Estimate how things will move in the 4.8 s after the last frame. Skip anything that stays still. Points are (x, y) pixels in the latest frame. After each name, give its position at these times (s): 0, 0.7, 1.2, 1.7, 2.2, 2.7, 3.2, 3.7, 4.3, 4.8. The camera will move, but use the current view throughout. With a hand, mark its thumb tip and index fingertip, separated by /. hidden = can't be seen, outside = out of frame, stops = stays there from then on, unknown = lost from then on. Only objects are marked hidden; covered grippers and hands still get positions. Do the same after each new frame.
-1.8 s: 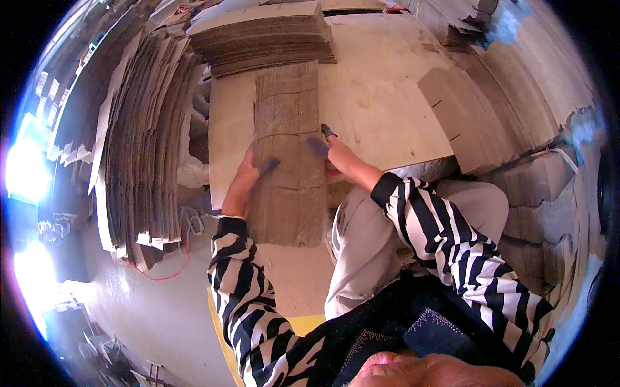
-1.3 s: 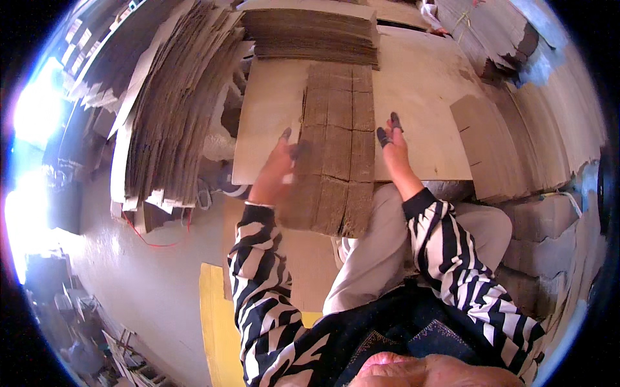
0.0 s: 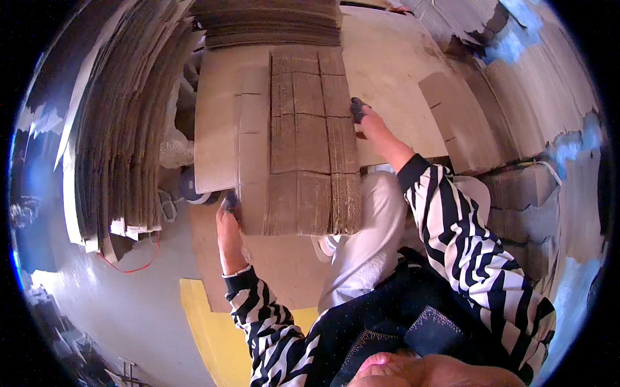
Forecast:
stack of slotted cardboard strips: (305, 143) (306, 133) (266, 134) (251, 140) (245, 135) (240, 131) (236, 139) stops
two-slot cardboard strip: (446, 121) (446, 121) (446, 121) (446, 121) (446, 121) (446, 121) (446, 121) (449, 131) (404, 117) (391, 99)
three-slot cardboard strip: hidden hidden hidden hidden hidden hidden hidden hidden (267, 112) (295, 107)
left hand: (229, 202)/(237, 200) (270, 180)/(260, 164) (208, 187)/(212, 178) (179, 229)/(179, 214) (173, 234)/(171, 219) (219, 206)/(208, 200) (227, 160)/(216, 151) (237, 135)/(218, 122) (253, 131)/(251, 121) (288, 127)/(285, 127)
right hand: (359, 110)/(353, 109) (327, 128)/(328, 122) (287, 141)/(298, 128) (275, 157)/(282, 147) (277, 156)/(281, 149) (298, 157)/(290, 143) (440, 121)/(446, 111) (446, 137)/(451, 129) (403, 147)/(398, 140) (387, 141)/(385, 135)

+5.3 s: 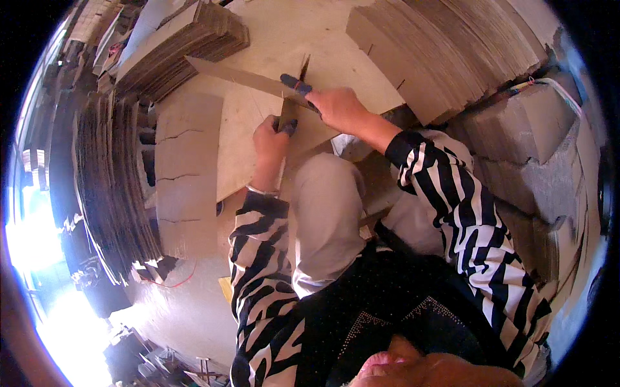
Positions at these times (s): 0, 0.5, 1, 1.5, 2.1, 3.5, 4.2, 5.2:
two-slot cardboard strip: (257, 81) (268, 84) (264, 89) (277, 91) (280, 96) (297, 71) stops
three-slot cardboard strip: (289, 131) (303, 128) (295, 132) (295, 132) (295, 120) (305, 90) (279, 151) (282, 133)
three-slot cardboard strip: hidden (293, 123) (268, 120) (247, 119) (252, 119) (268, 146) (241, 123) (260, 106)
two-slot cardboard strip: hidden hidden hidden hidden hidden (259, 134) (252, 132) (276, 140)
left hand: (282, 127)/(279, 121) (281, 125)/(280, 121) (261, 117)/(269, 109) (241, 113)/(241, 110) (293, 140)/(288, 129) (248, 156)/(245, 144) (273, 163)/(271, 156) (243, 144)/(239, 139)
right hand: (320, 105)/(310, 99) (331, 105)/(318, 96) (336, 104)/(325, 97) (345, 108)/(332, 100) (333, 110)/(322, 105) (311, 140)/(301, 121) (308, 128)/(287, 115) (336, 154)/(324, 147)

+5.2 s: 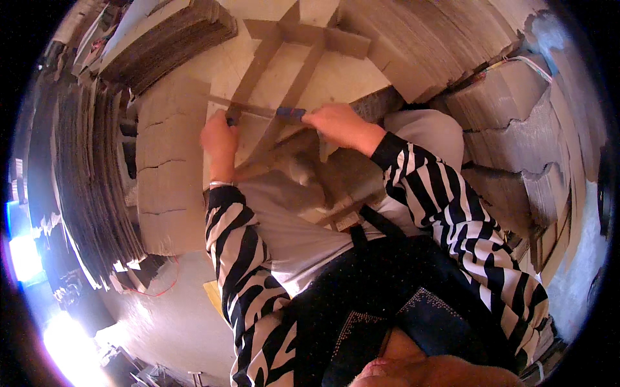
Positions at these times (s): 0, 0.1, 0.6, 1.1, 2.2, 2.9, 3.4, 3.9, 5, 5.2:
two-slot cardboard strip: (307, 36) (307, 36) (307, 36) (307, 36) (307, 36) (307, 36) (285, 62) hidden hidden hidden
three-slot cardboard strip: (291, 97) (291, 97) (291, 97) (291, 97) (291, 97) (291, 97) (290, 109) hidden hidden hidden
three-slot cardboard strip: (245, 87) (246, 86) (247, 76) (239, 89) (233, 96) (233, 97) (282, 115) hidden hidden hidden
two-slot cardboard strip: (266, 112) (262, 113) (265, 127) (265, 127) (265, 127) (265, 127) (295, 165) hidden hidden hidden
two-slot cardboard strip: hidden hidden (385, 50) (306, 13) (267, 75) (277, 79) (303, 112) hidden hidden hidden
two-slot cardboard strip: hidden hidden hidden (298, 43) (303, 40) (299, 36) (291, 27) (279, 72) (269, 77) (270, 78)
left hand: (226, 127)/(223, 122) (222, 125)/(216, 118) (236, 104)/(227, 98) (225, 115)/(220, 107) (224, 114)/(219, 106) (206, 116)/(199, 111) (289, 123)/(282, 101) (36, 220)/(25, 201) (77, 216)/(56, 205) (76, 200)/(61, 188)
right hand: (322, 130)/(310, 123) (317, 136)/(305, 127) (419, 75)/(422, 59) (349, 32)/(354, 32) (326, 95)/(315, 87) (359, 47)/(355, 37) (325, 42)/(324, 37) (330, 69)/(330, 65) (339, 85)/(331, 79) (345, 87)/(335, 80)

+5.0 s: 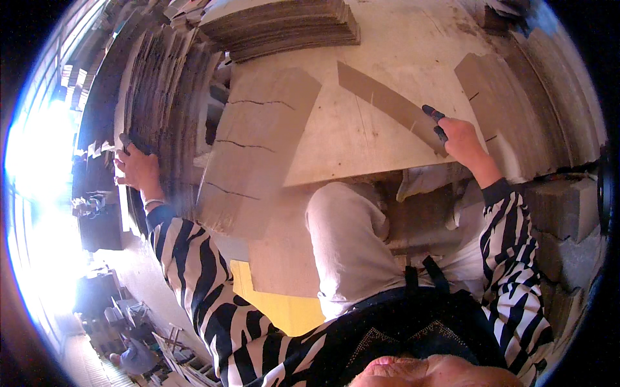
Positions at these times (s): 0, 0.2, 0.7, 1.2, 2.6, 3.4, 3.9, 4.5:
two-slot cardboard strip: (392, 104) (393, 105) (401, 112) (400, 104) (370, 104) (371, 111) (384, 112) (356, 112)
three-slot cardboard strip: hidden hidden hidden hidden (410, 149) (410, 163) stops
three-slot cardboard strip: hidden hidden hidden hidden hidden (298, 125) (304, 116) (322, 134)
left hand: (145, 157)/(124, 139) (151, 142)/(137, 125) (178, 127)/(175, 120) (134, 141)/(120, 129) (369, 135)/(373, 134) (292, 136)/(288, 130) (300, 124)/(299, 119) (317, 123)/(320, 116)
right hand: (448, 135)/(443, 127) (452, 138)/(446, 129) (464, 145)/(460, 136) (458, 145)/(454, 136) (413, 139)/(407, 133) (416, 144)/(407, 133) (422, 146)/(414, 137) (406, 141)/(396, 132)

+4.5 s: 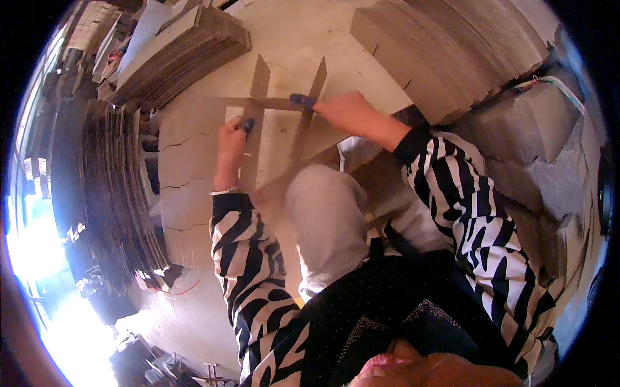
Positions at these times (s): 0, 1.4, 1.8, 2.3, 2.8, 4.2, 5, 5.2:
two-slot cardboard strip: (271, 104) (333, 45) (333, 45) (333, 45) (333, 45) (333, 45) (168, 51) hidden
three-slot cardboard strip: (300, 135) (300, 135) (300, 135) (300, 135) (300, 135) (300, 135) (132, 123) hidden
three-slot cardboard strip: (252, 135) (265, 122) (265, 102) (271, 95) (277, 99) (275, 97) (154, 106) hidden
two-slot cardboard strip: hidden (287, 111) (275, 127) (296, 133) (296, 133) (296, 133) hidden hidden
two-slot cardboard strip: hidden hidden (415, 72) (422, 62) (314, 73) (311, 83) hidden hidden
left hand: (243, 127)/(246, 119) (253, 141)/(249, 131) (267, 138)/(261, 123) (255, 115)/(240, 99) (269, 110)/(265, 99) (261, 106)/(256, 97) (178, 169)/(164, 137) (73, 214)/(61, 197)
right hand: (333, 114)/(319, 109) (346, 130)/(331, 104) (341, 144)/(328, 136) (458, 104)/(457, 85) (371, 76)/(368, 61) (378, 100)/(368, 92) (473, 118)/(474, 92) (472, 100)/(473, 85)

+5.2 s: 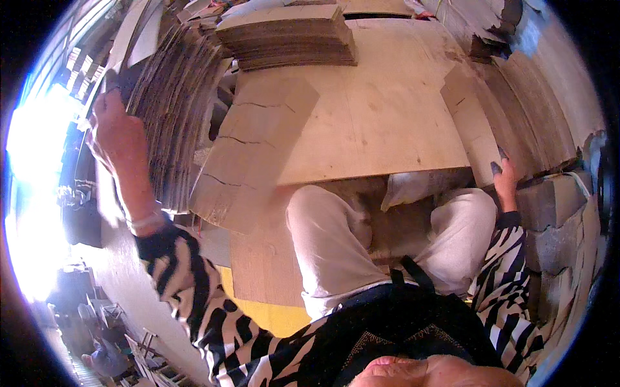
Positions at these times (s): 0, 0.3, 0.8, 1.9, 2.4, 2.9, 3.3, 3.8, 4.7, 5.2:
two-slot cardboard strip: (477, 131) (477, 123) (389, 111) (365, 113) (363, 107) (371, 117) (373, 113) (424, 89) stops
three-slot cardboard strip: hidden hidden (410, 145) (410, 145) (410, 145) (410, 145) (410, 145) (410, 145) (410, 145) (422, 133)
three-slot cardboard strip: hidden hidden hidden (245, 145) (292, 128) (336, 144) (336, 138) (354, 137) (343, 133) (359, 111)
two-slot cardboard strip: hidden hidden hidden hidden hidden hidden (468, 129) (471, 125) (381, 124) (367, 128)
left hand: (119, 116)/(116, 91) (126, 138)/(120, 123) (276, 130)/(267, 119) (340, 131)/(334, 120) (283, 130)/(282, 125) (320, 132)/(321, 131) (337, 130)/(331, 121) (306, 206)/(294, 181) (327, 145)/(324, 139) (358, 153)/(355, 146)
right hand: (497, 164)/(501, 152) (510, 156)/(512, 151) (431, 151)/(426, 141) (407, 144)/(399, 134) (403, 147)/(390, 132) (394, 148)/(384, 139) (407, 144)/(398, 136) (476, 153)/(483, 127) (416, 150)/(412, 134) (411, 164)/(396, 149)

